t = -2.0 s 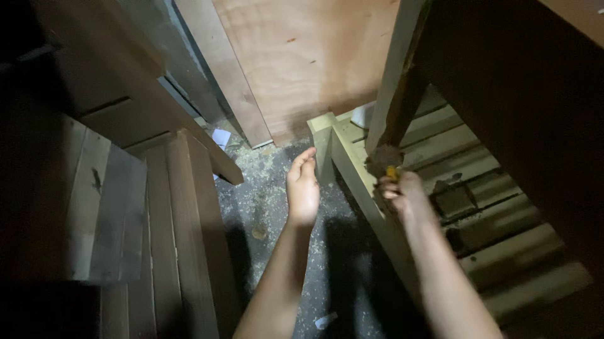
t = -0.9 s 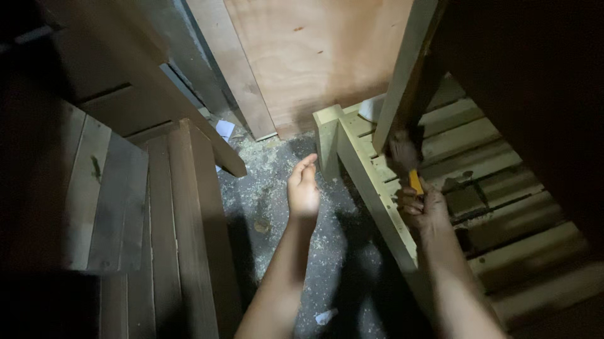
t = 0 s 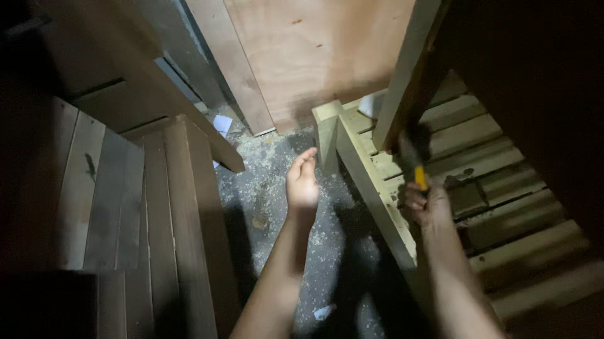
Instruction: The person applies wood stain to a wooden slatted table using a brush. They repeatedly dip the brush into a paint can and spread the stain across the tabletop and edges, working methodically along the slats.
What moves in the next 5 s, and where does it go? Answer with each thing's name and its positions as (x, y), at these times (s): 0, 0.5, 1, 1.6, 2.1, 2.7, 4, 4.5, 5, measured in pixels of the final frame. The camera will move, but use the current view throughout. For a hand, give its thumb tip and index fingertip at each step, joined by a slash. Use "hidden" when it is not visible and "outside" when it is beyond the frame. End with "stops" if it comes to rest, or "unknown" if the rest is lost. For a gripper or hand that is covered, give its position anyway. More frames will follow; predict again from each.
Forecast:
paintbrush with yellow handle: (416, 166) (439, 132) (408, 172) (422, 114) (445, 64) (448, 10) (398, 123) (414, 123) (444, 73)
left hand: (310, 161)/(315, 152) (311, 147)/(318, 138) (307, 161)/(315, 153) (317, 123)/(325, 115) (297, 82)/(306, 71) (292, 92)/(301, 82) (292, 130)/(301, 118) (293, 140)/(302, 131) (294, 136)/(301, 126)
right hand: (424, 170)/(418, 168) (453, 145)/(436, 151) (414, 174)/(405, 178) (436, 123)/(426, 131) (439, 98)/(448, 100) (422, 71)/(445, 28) (393, 169)/(399, 136) (397, 169)/(405, 139) (426, 140)/(438, 98)

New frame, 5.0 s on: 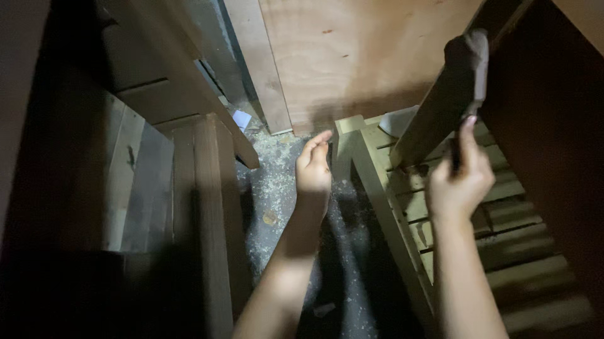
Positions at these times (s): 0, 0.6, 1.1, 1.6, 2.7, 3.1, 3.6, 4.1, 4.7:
paintbrush with yellow handle: (470, 105) (405, 166) (460, 108) (532, 45) hidden hidden hidden hidden hidden
left hand: (323, 146)/(330, 136) (323, 153)/(331, 146) (337, 125)/(347, 115) (347, 100)/(359, 88) unknown
right hand: (445, 164)/(462, 128) (397, 199)/(408, 171) (447, 155)/(460, 118) (513, 96)/(544, 54) unknown

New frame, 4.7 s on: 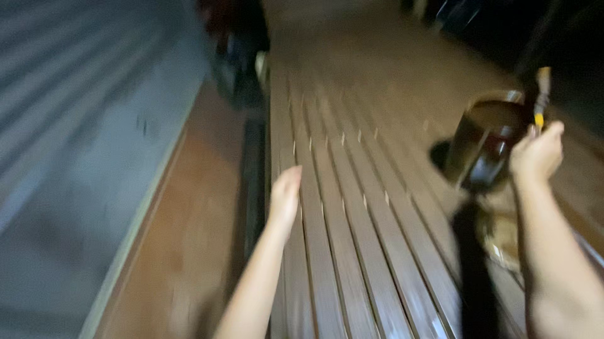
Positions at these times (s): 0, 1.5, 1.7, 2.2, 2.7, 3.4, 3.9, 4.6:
paintbrush with yellow handle: (541, 106) outside outside outside outside outside outside outside
left hand: (295, 185)/(300, 175) (382, 225)/(395, 221) (420, 250)/(434, 245) outside outside (381, 328)/(392, 318) (362, 334)/(373, 326) (337, 312)/(351, 303)
right hand: (536, 125)/(548, 126) outside outside outside outside outside outside outside

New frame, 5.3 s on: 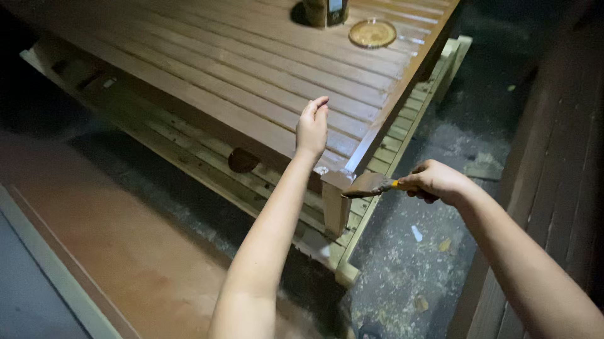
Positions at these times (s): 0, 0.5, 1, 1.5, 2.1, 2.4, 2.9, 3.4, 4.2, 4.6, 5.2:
paintbrush with yellow handle: (385, 186) (431, 102) (441, 74) (482, 104) (521, 172) (452, 287) (386, 291) (371, 287) (363, 301) (369, 292) (376, 302)
left hand: (323, 106)/(326, 99) (326, 84)/(328, 78) (345, 73)/(351, 68) (378, 81)/(388, 77) (403, 131)/(416, 132) (375, 173)/(388, 176) (369, 194)/(384, 194) (372, 180)/(386, 184) (357, 186)/(372, 190) (344, 187)/(361, 188) (341, 187)/(358, 187)
right hand: (400, 180)/(409, 191) (463, 106)/(454, 110) (466, 85)/(462, 85) (500, 120)/(491, 123) (530, 202)/(524, 197) (444, 304)/(446, 303) (382, 305)/(386, 314) (362, 296)/(368, 294) (352, 314)/(356, 322) (360, 304)/(364, 310) (359, 311)/(367, 322)

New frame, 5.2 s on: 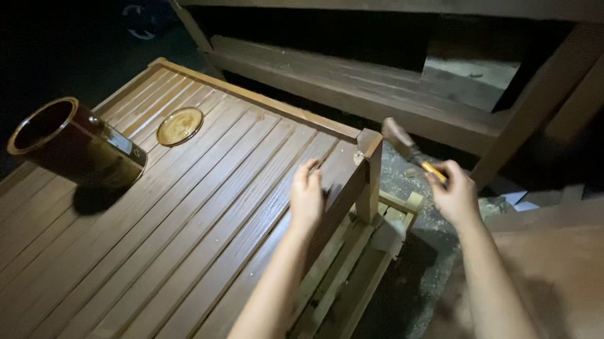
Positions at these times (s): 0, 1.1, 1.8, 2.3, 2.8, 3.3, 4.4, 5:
paintbrush with yellow handle: (417, 158) (376, 198) (378, 202) (376, 177) (399, 146) (385, 150) (381, 182) (387, 211)
left hand: (315, 172)/(316, 160) (344, 189)/(329, 160) (345, 194)/(328, 167) (344, 167)/(327, 143) (315, 145)/(298, 128) (311, 155)/(296, 141) (365, 164)/(351, 140) (373, 231)/(380, 204)
right hand: (427, 173)/(435, 167) (378, 213)/(379, 217) (379, 215)/(380, 221) (380, 187)/(381, 195) (426, 153)/(416, 151) (416, 146)/(411, 143) (399, 175)/(400, 176) (394, 200)/(394, 201)

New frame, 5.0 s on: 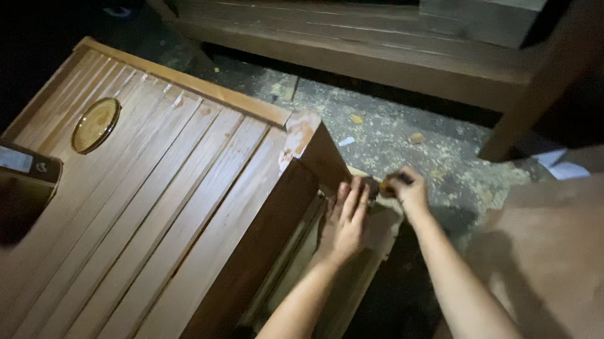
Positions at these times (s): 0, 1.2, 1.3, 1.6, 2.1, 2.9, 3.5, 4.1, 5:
paintbrush with yellow handle: (380, 188) (395, 160) (403, 172) (398, 207) (395, 178) (416, 190) (389, 211) (389, 187) (359, 153)
left hand: (359, 218)/(364, 186) (361, 205)/(342, 172) (365, 209)/(345, 178) (357, 217)/(345, 188) (339, 225)/(313, 188) (339, 230)/(310, 193) (334, 222)/(308, 184) (320, 214)/(297, 177) (327, 195)/(296, 153)
right hand: (388, 175)/(388, 175) (427, 159)/(432, 156) (425, 167)/(428, 166) (415, 201)/(421, 199) (433, 181)/(439, 180) (458, 183)/(456, 184) (388, 203)/(393, 207) (393, 193)/(402, 187) (378, 144)/(382, 142)

